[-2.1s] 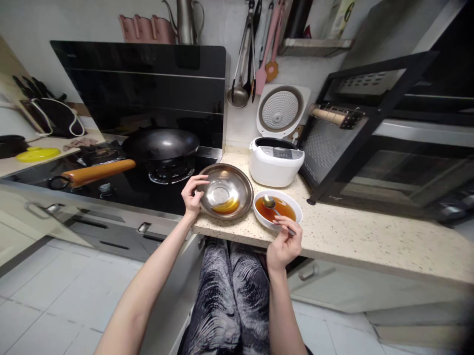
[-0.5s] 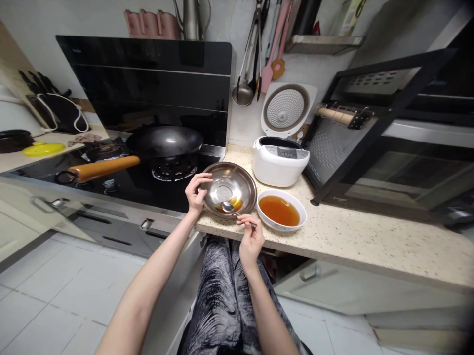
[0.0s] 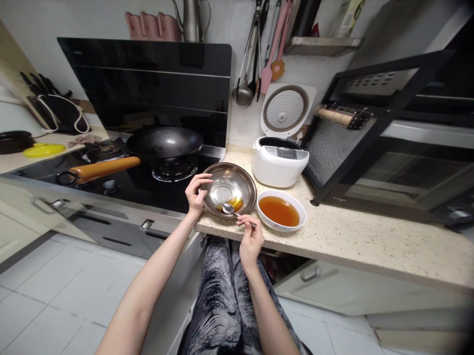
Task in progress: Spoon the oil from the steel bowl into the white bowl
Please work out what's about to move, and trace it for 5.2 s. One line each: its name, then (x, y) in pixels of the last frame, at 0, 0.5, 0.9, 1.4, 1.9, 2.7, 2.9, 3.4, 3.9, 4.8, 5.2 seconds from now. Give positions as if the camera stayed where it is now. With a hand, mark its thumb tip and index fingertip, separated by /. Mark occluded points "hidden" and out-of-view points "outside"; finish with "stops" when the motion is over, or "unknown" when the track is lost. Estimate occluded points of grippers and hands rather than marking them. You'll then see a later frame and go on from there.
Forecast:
metal spoon: (234, 213) (235, 213) (238, 212) (238, 211) (238, 211) (238, 213) (240, 211) (249, 208) (271, 205) (275, 207) (276, 208)
right hand: (248, 220)/(241, 223) (249, 221)/(242, 223) (251, 220)/(244, 222) (250, 222)/(243, 224) (249, 224)/(242, 224) (254, 222)/(248, 224) (258, 223)/(250, 224) (268, 221)/(261, 223) (292, 222)/(285, 222) (276, 228)/(269, 223) (287, 231)/(280, 228)

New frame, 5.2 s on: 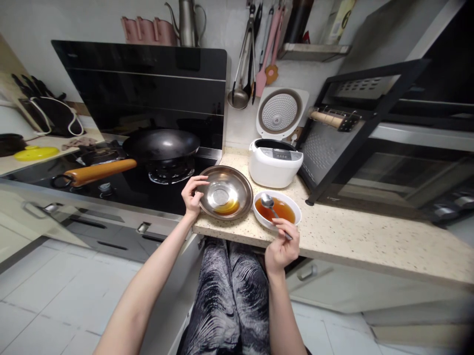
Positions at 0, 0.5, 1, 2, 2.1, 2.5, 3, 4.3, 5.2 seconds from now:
metal spoon: (272, 208) (238, 213) (236, 213) (235, 213) (235, 213) (235, 213) (233, 213) (268, 207) (269, 206)
right hand: (282, 230)/(276, 227) (250, 222)/(243, 222) (248, 222)/(241, 222) (247, 224)/(241, 225) (247, 223)/(240, 225) (251, 221)/(244, 224) (250, 223)/(244, 225) (287, 225)/(280, 223) (270, 228)/(264, 221)

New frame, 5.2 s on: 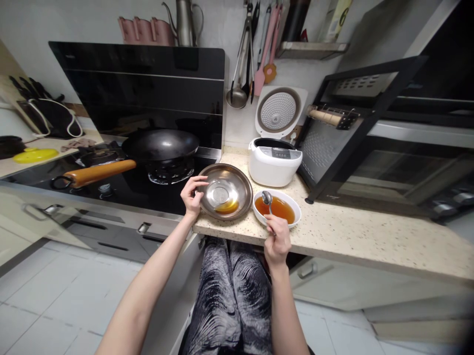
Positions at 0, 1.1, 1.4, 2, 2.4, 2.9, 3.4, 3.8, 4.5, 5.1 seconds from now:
metal spoon: (269, 205) (236, 211) (235, 212) (237, 212) (236, 211) (237, 212) (237, 213) (237, 212) (238, 212) (243, 209)
right hand: (270, 227)/(263, 220) (248, 222)/(241, 224) (247, 222)/(241, 224) (248, 221)/(242, 222) (249, 220)/(242, 220) (249, 220)/(242, 221) (249, 218)/(243, 220) (250, 222)/(242, 224) (255, 221)/(248, 223) (261, 220)/(254, 221)

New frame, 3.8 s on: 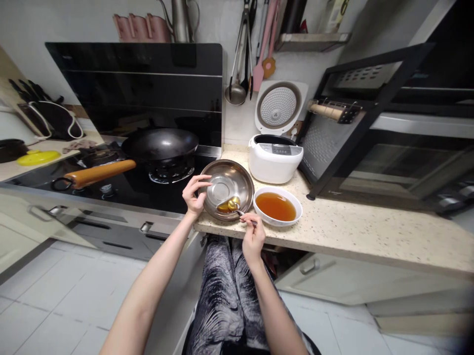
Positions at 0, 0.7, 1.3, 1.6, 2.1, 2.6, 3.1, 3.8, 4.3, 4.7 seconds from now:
metal spoon: (238, 210) (239, 210) (244, 206) (247, 205) (271, 202) (269, 203) (270, 204) (238, 211) stops
right hand: (250, 220)/(243, 221) (256, 219)/(249, 221) (262, 217)/(255, 218) (266, 216)/(259, 217) (285, 218)/(278, 218) (269, 222)/(261, 219) (274, 222)/(268, 220) (250, 219)/(243, 220) stops

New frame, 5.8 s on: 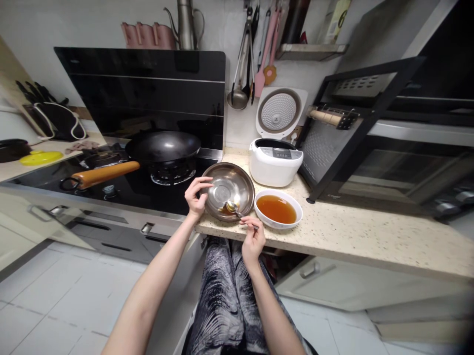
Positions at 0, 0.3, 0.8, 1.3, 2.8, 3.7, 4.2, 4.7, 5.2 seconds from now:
metal spoon: (237, 213) (238, 212) (241, 211) (252, 206) (270, 207) (239, 211) stops
right hand: (251, 223)/(245, 225) (254, 223)/(248, 223) (258, 222)/(250, 222) (269, 220)/(262, 221) (271, 226)/(265, 220) (251, 220)/(245, 220) stops

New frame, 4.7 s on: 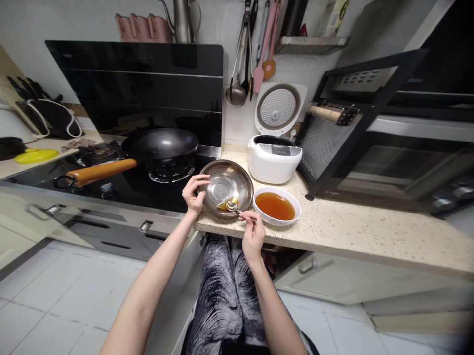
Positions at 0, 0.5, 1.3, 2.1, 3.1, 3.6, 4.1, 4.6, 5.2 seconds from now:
metal spoon: (237, 210) (238, 211) (238, 210) (236, 209) (272, 205) (270, 203) (255, 205) (240, 209) (238, 211)
right hand: (249, 217)/(243, 218) (250, 216)/(243, 217) (254, 215)/(248, 220) (255, 217)/(250, 221) (287, 220)/(280, 220) (273, 223)/(263, 218) (273, 223)/(267, 223) (253, 213)/(247, 215) (251, 213)/(245, 215)

